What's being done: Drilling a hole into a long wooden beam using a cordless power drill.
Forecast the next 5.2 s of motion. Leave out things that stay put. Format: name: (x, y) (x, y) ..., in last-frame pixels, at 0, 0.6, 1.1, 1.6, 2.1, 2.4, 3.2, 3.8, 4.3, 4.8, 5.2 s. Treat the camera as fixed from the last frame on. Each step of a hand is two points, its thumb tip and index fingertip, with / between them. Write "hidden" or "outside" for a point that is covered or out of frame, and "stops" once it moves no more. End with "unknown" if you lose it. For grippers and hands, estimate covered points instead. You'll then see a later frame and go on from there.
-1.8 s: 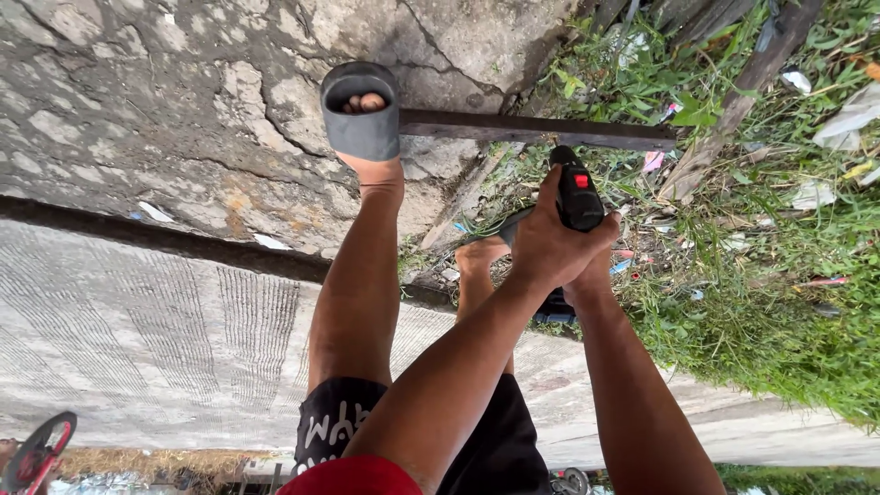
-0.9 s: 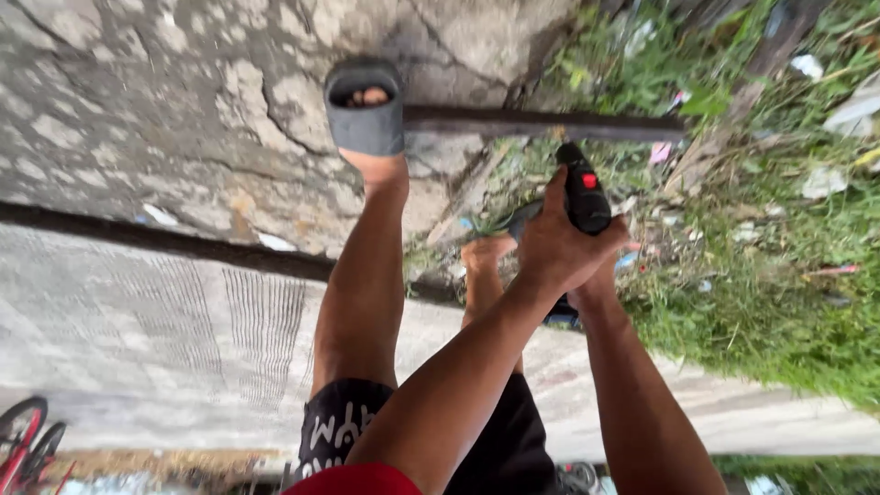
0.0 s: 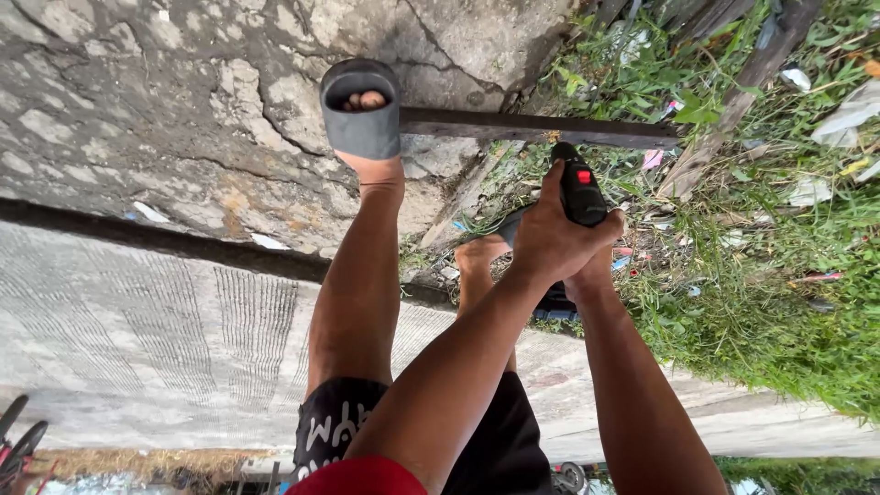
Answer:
black and red cordless drill: (580, 191) (578, 204) (628, 340) (564, 327) (586, 273) (562, 321) (560, 340) (557, 308) (563, 247) (570, 236) (567, 227)
long dark wooden beam: (514, 128) (514, 128) (514, 128) (514, 128) (514, 128) (516, 104) (564, 107) (527, 129) (536, 141) (525, 138) (525, 138)
left hand: (618, 221)/(550, 161) (615, 247)/(547, 182) (546, 257)/(538, 216) (514, 223)/(568, 237) (516, 209)/(490, 154) (456, 124)/(463, 95) (503, 110)/(519, 81) (460, 139)/(482, 120) (484, 157)/(488, 126) (571, 236)/(534, 210) (585, 245)/(543, 203)
right hand: (557, 213)/(557, 203) (570, 225)/(552, 217) (582, 360)/(586, 305) (535, 343)/(546, 323) (546, 293)/(555, 281) (532, 335)/(541, 324) (534, 351)/(540, 338) (532, 329)/(538, 326) (538, 270)/(547, 266) (541, 262)/(546, 255) (536, 255)/(547, 246)

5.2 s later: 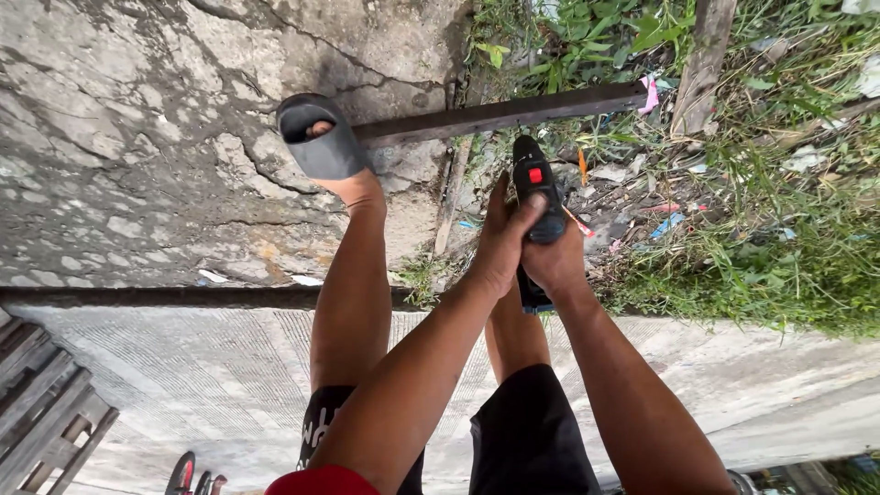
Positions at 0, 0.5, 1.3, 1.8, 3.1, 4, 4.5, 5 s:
black and red cordless drill: (536, 193) (534, 180) (537, 173) (537, 172) (548, 192) (543, 192) stops
left hand: (540, 204)/(510, 175) (572, 213)/(509, 155) (574, 207)/(513, 142) (574, 204)/(511, 140) (586, 230)/(509, 163) (581, 230)/(505, 164) (578, 222)/(503, 163) (581, 220)/(509, 154)

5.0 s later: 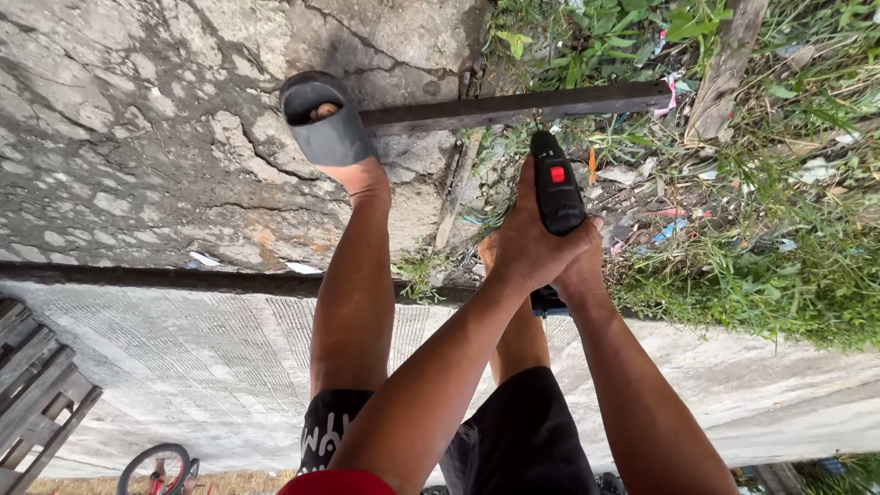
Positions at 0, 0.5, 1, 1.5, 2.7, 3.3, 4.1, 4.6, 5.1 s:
black and red cordless drill: (557, 187) (550, 172) (553, 170) (551, 169) (550, 176) (560, 208) (573, 269) (576, 277) (562, 283)
left hand: (598, 227)/(525, 154) (590, 208)/(520, 142) (589, 206)/(523, 133) (588, 206)/(522, 133) (580, 214)/(520, 139) (591, 251)/(520, 171) (504, 122)/(530, 111) (486, 109)/(501, 108) (443, 118)/(463, 104)
right hand: (528, 242)/(541, 220) (524, 226)/(539, 208) (521, 223)/(536, 200) (523, 225)/(535, 205) (524, 223)/(535, 207) (538, 243)/(541, 226) (543, 283)/(546, 270) (546, 283)/(553, 271) (537, 292)/(540, 276)

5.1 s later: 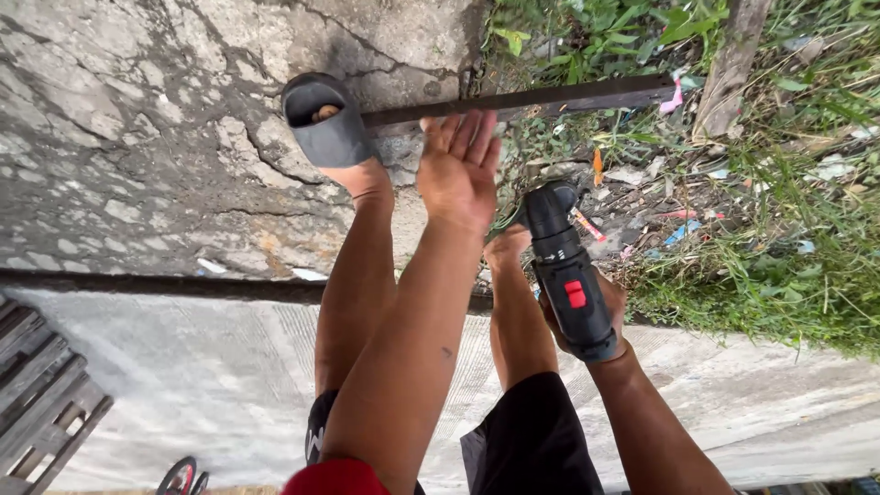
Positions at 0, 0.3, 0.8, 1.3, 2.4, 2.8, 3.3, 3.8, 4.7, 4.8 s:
black and red cordless drill: (568, 282) (580, 268) (565, 220) (574, 254) (576, 279) (572, 255) (527, 212) (526, 196) (528, 187) (524, 185)
long dark wooden beam: (498, 106) (498, 106) (498, 106) (491, 88) (495, 106) (475, 119) stops
left hand: (444, 117)/(464, 103) (518, 135)/(525, 131) (515, 177)/(495, 162) (451, 112)/(453, 86) (452, 128)/(463, 102) (416, 138)/(422, 117) (483, 175)/(485, 186) (518, 186)/(506, 173) (525, 179)/(506, 165) (523, 179)/(505, 165)
right hand: (543, 291)/(546, 275) (548, 279)/(555, 269) (538, 250)/(551, 248) (544, 287)/(550, 285) (553, 305)/(560, 299) (545, 286)/(558, 280) (504, 247)/(523, 235) (509, 239)/(522, 227) (501, 227)/(526, 220) (502, 229)/(531, 222)

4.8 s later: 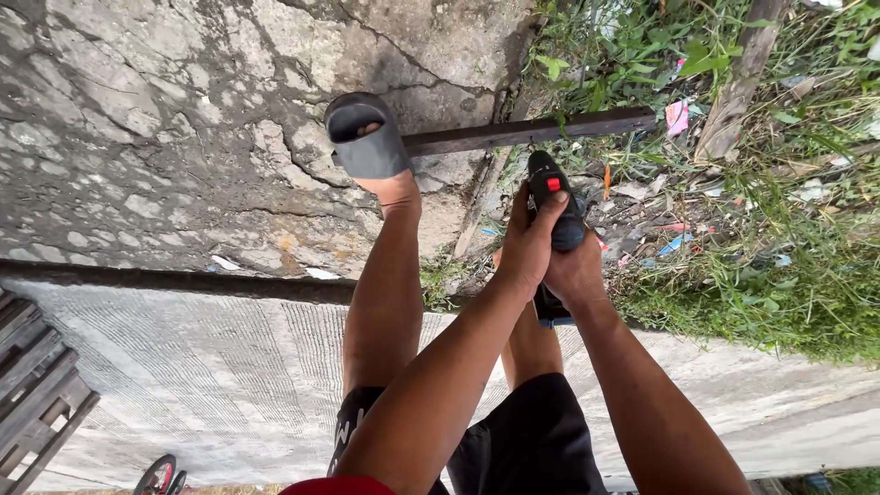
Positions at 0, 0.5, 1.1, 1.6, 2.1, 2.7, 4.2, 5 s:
black and red cordless drill: (554, 199) (558, 194) (551, 184) (549, 173) (548, 170) (545, 171) (550, 177) (614, 292)
left hand: (560, 196)/(535, 179) (594, 214)/(553, 176) (579, 195)/(524, 167) (581, 181)/(538, 155) (579, 182)/(539, 150) (572, 181)/(538, 152) (488, 146)/(494, 128) (476, 141)/(478, 120)
right hand: (530, 239)/(554, 233) (530, 241)/(549, 219) (528, 235)/(549, 218) (522, 221)/(541, 198) (521, 218)/(539, 192) (534, 216)/(553, 196) (532, 208)/(548, 213) (575, 310)/(574, 313)

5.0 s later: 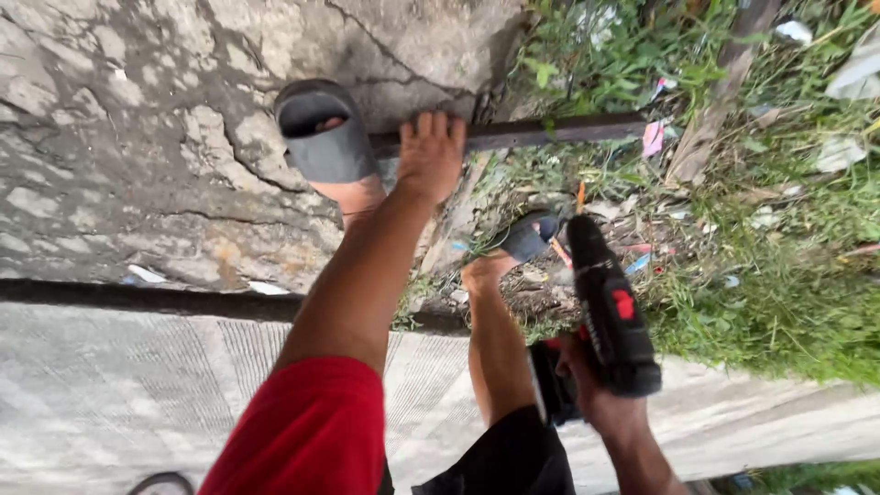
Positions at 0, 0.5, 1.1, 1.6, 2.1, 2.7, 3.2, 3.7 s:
black and red cordless drill: (608, 316) (633, 354) outside outside outside outside outside outside
long dark wooden beam: (478, 136) (489, 128) outside hidden hidden hidden hidden hidden
left hand: (453, 146)/(455, 123) (444, 137)/(454, 115) outside unknown
right hand: (565, 336)/(563, 339) (598, 373)/(594, 368) outside outside outside outside outside outside

